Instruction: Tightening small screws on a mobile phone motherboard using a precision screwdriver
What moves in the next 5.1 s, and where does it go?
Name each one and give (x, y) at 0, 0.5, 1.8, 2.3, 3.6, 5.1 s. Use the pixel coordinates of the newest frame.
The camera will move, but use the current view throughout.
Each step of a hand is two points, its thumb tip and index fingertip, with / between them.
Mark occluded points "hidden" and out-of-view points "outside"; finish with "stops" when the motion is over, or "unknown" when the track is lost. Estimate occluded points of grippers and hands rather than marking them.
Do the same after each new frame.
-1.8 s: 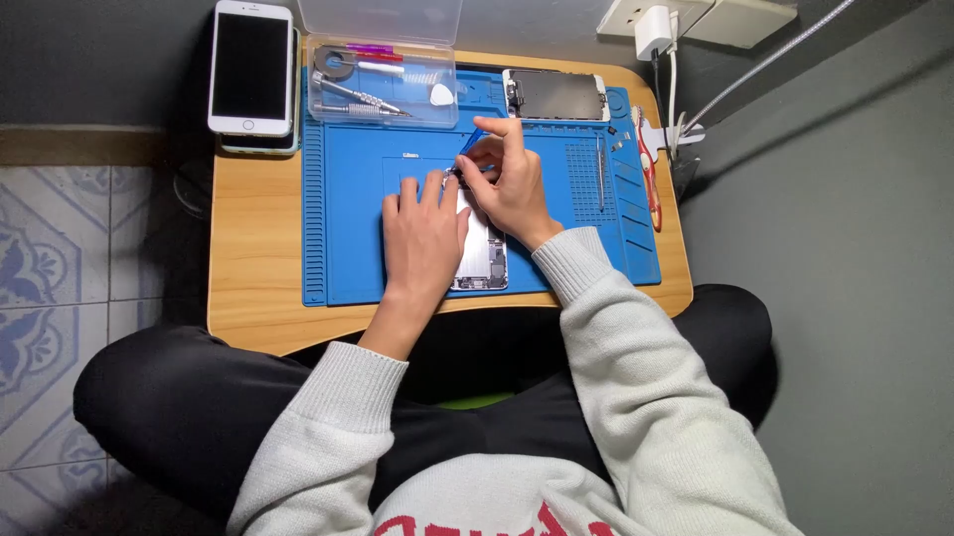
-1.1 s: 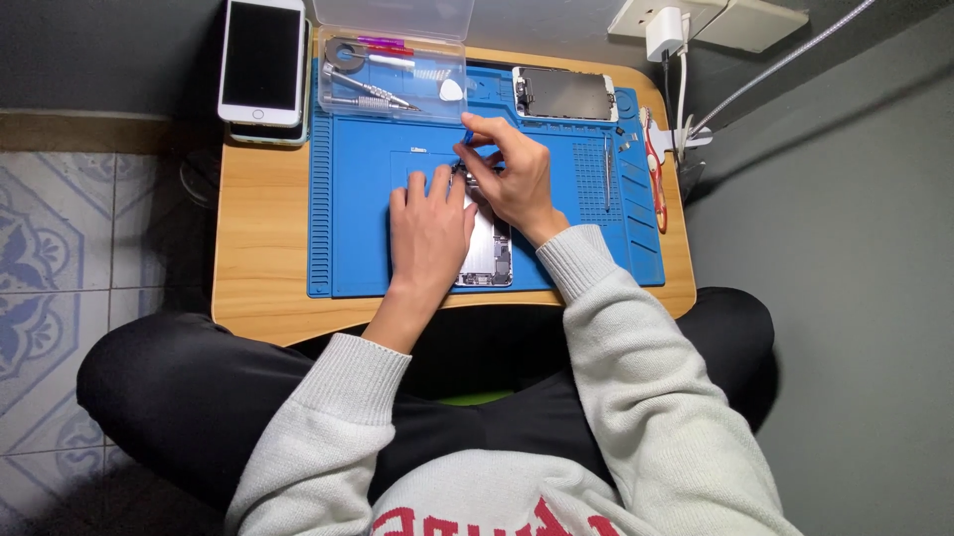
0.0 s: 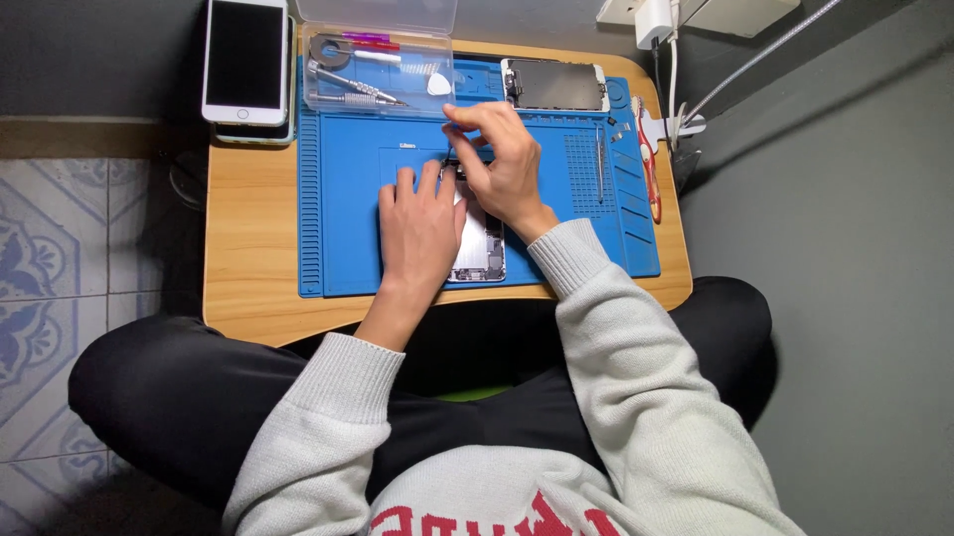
blue precision screwdriver: (450, 136) (450, 142) (458, 133) (454, 141) (484, 125) (441, 93)
right hand: (446, 129)/(444, 109) (447, 138)/(440, 121) (443, 135)/(453, 113) (439, 141)/(445, 121) (471, 127)/(490, 106) (428, 93)/(424, 73)

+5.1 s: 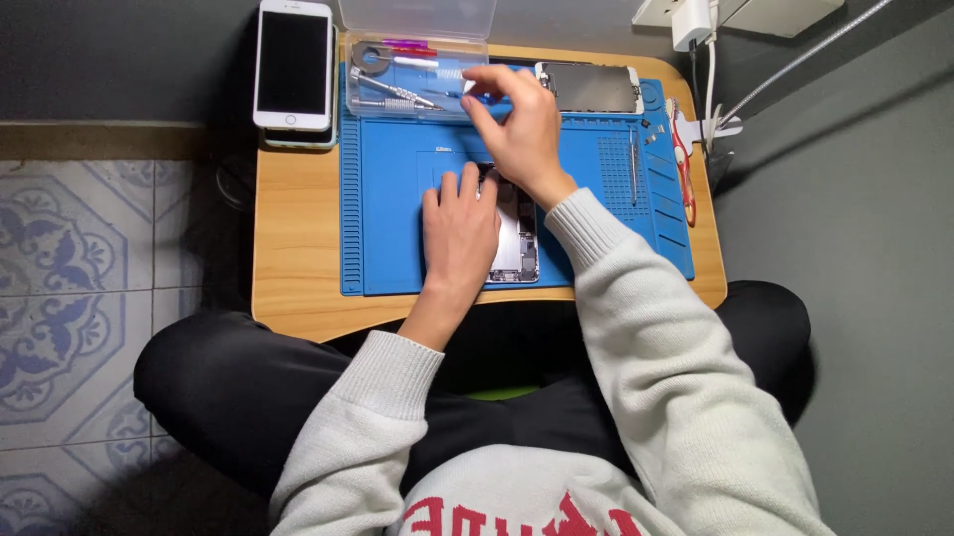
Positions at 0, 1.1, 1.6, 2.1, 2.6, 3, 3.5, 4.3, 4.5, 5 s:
blue precision screwdriver: (480, 97) (414, 77) stops
metal tweezers: (634, 168) (634, 168) (634, 168) (634, 168) (634, 168) (634, 168) (637, 159) (589, 165) (579, 163) (597, 157)
right hand: (468, 97)/(465, 77) (509, 154)/(502, 148) (508, 181)/(498, 182) (510, 180)/(495, 179) (507, 179)/(495, 176) (548, 151)/(535, 138) (623, 162)/(641, 141) (627, 156)/(595, 140) (598, 147)/(592, 137) (578, 167)/(576, 159)

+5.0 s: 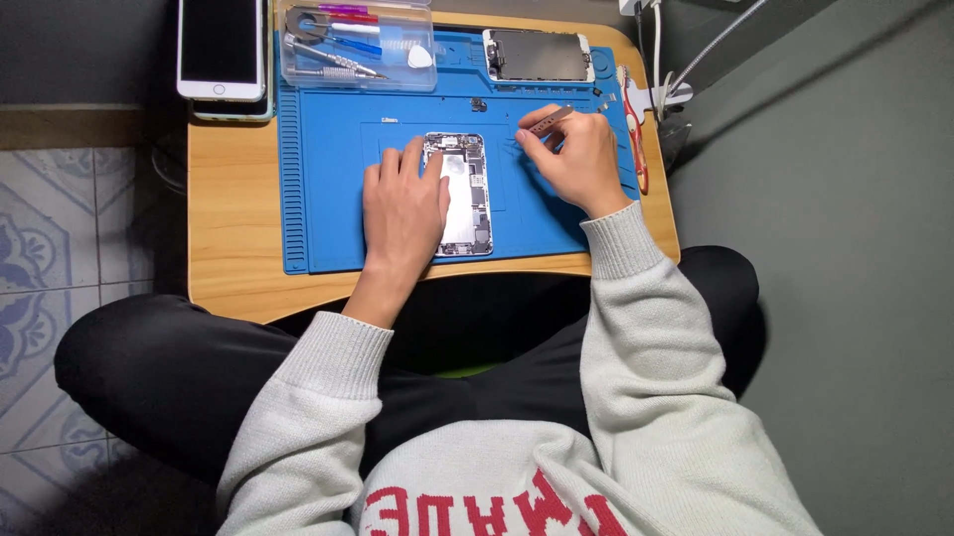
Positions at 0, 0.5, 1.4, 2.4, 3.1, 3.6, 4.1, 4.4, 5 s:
metal tweezers: (544, 124) (542, 130) (413, 92) (409, 91) (506, 145) (518, 174) (563, 149) (547, 167) (551, 169)
left hand: (444, 179)/(438, 159) (439, 180)/(438, 153) (448, 177)/(434, 180) (447, 178)/(432, 180) (432, 144)/(435, 145) (459, 160)/(468, 157) (452, 159)/(462, 158) (455, 160)/(457, 156) (459, 171)/(456, 165)
right hand: (526, 135)/(524, 127) (528, 139)/(528, 138) (389, 95)/(391, 104) (389, 96)/(387, 102) (472, 144)/(469, 144) (486, 167)/(481, 170) (529, 147)/(526, 142) (505, 157)/(515, 150) (511, 162)/(512, 155)

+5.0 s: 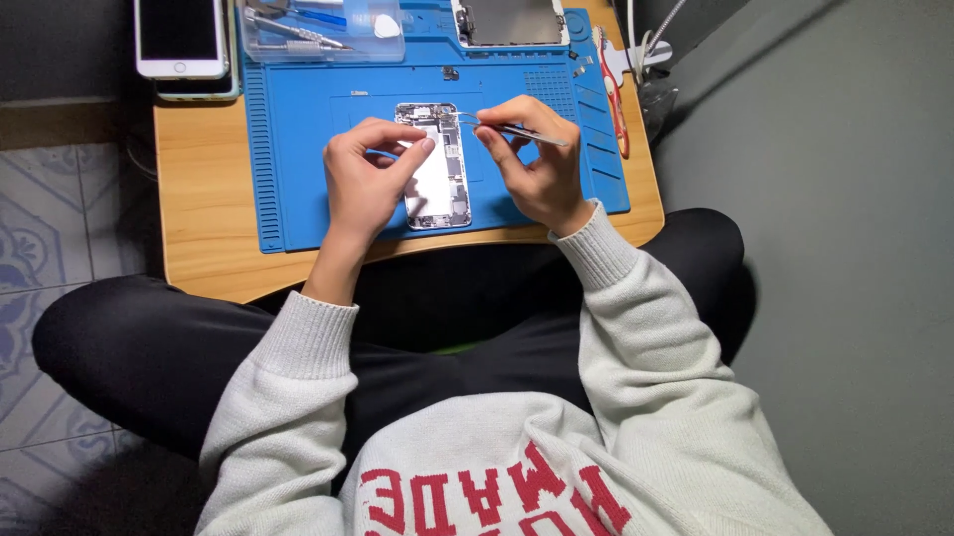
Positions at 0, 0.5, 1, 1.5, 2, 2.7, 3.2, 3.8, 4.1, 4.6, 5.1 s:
metal tweezers: (519, 131) (510, 157) (510, 159) (504, 167) (502, 168) (503, 165) (501, 162) (503, 115) (458, 97) (438, 105) (436, 106)
left hand: (431, 141)/(427, 136) (431, 144)/(427, 136) (434, 146)/(429, 141) (433, 147)/(429, 143) (433, 148)/(431, 143) (445, 155)/(437, 143) (440, 147)/(438, 139) (422, 149)/(416, 137) (416, 156)/(409, 145) stops
right hand: (479, 127)/(479, 120) (463, 144)/(458, 146) (465, 145)/(458, 147) (457, 154)/(453, 156) (456, 155)/(451, 156) (458, 152)/(454, 156) (460, 149)/(454, 152) (468, 107)/(460, 111) (432, 91)/(427, 104) (416, 102)/(415, 110) (416, 104)/(413, 110)

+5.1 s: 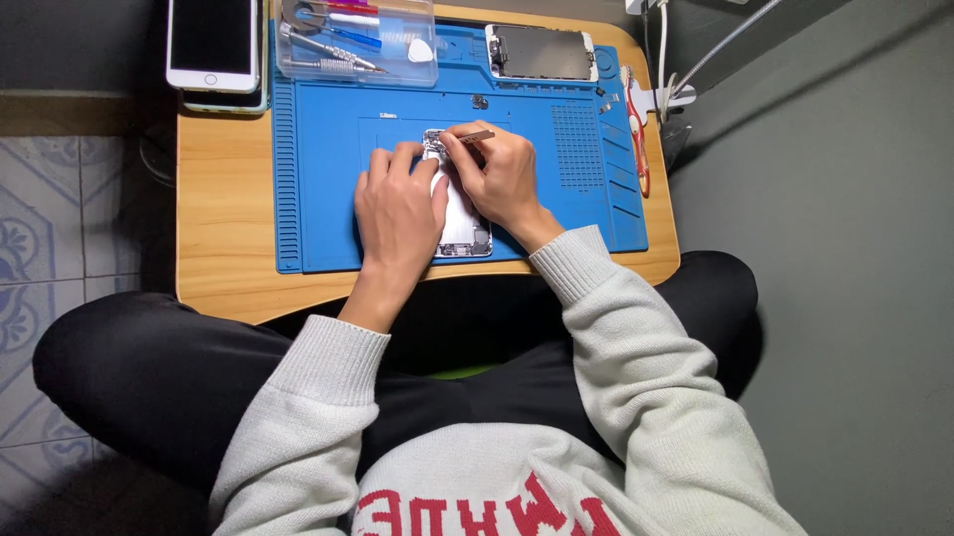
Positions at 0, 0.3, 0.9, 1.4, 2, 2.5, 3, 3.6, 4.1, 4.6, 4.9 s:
metal tweezers: (467, 137) (467, 138) (472, 140) (472, 142) (473, 142) (475, 143) (540, 139) (630, 128) (607, 127) (580, 126) (580, 126)
right hand: (447, 134)/(442, 139) (446, 134)/(441, 141) (448, 134)/(443, 142) (448, 134)/(443, 142) (447, 134)/(443, 143) (447, 134)/(442, 141) (493, 114)/(488, 108) (606, 116)/(603, 104) (589, 133)/(589, 117) (577, 115)/(574, 99) (414, 49)/(411, 51)

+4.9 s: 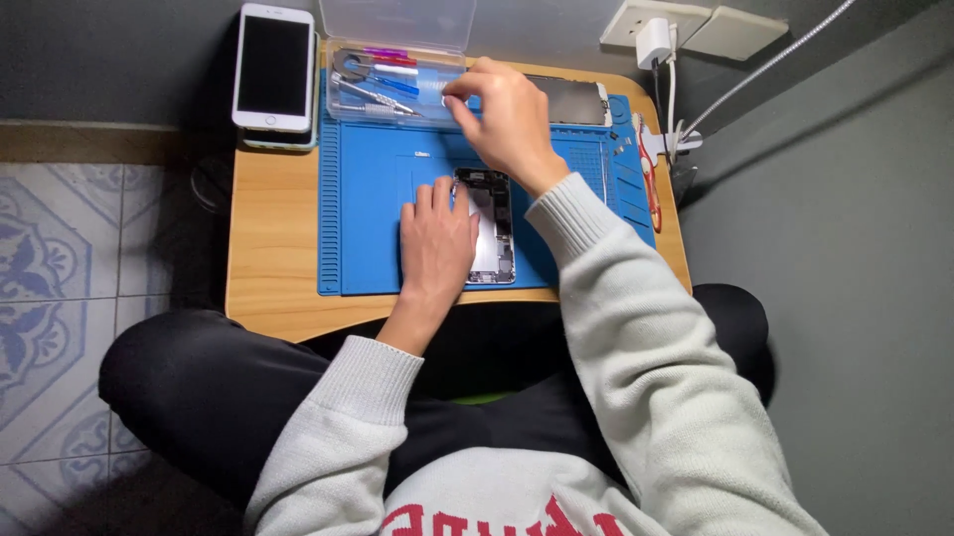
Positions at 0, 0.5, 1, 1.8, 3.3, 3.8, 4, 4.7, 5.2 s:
blue precision screwdriver: (394, 85) (418, 77) (545, 144) (501, 147) stops
left hand: (477, 217)/(461, 191) (476, 216)/(461, 194) (473, 215)/(459, 187) (472, 217)/(459, 189) (471, 209)/(462, 186) (472, 192)/(465, 190) (469, 192)/(465, 191) (468, 192)/(467, 190) (477, 201)/(466, 184)
right hand: (450, 96)/(446, 97) (419, 77)/(425, 75) (543, 143)/(546, 126) (489, 158)/(509, 124) (482, 160)/(510, 129) stops

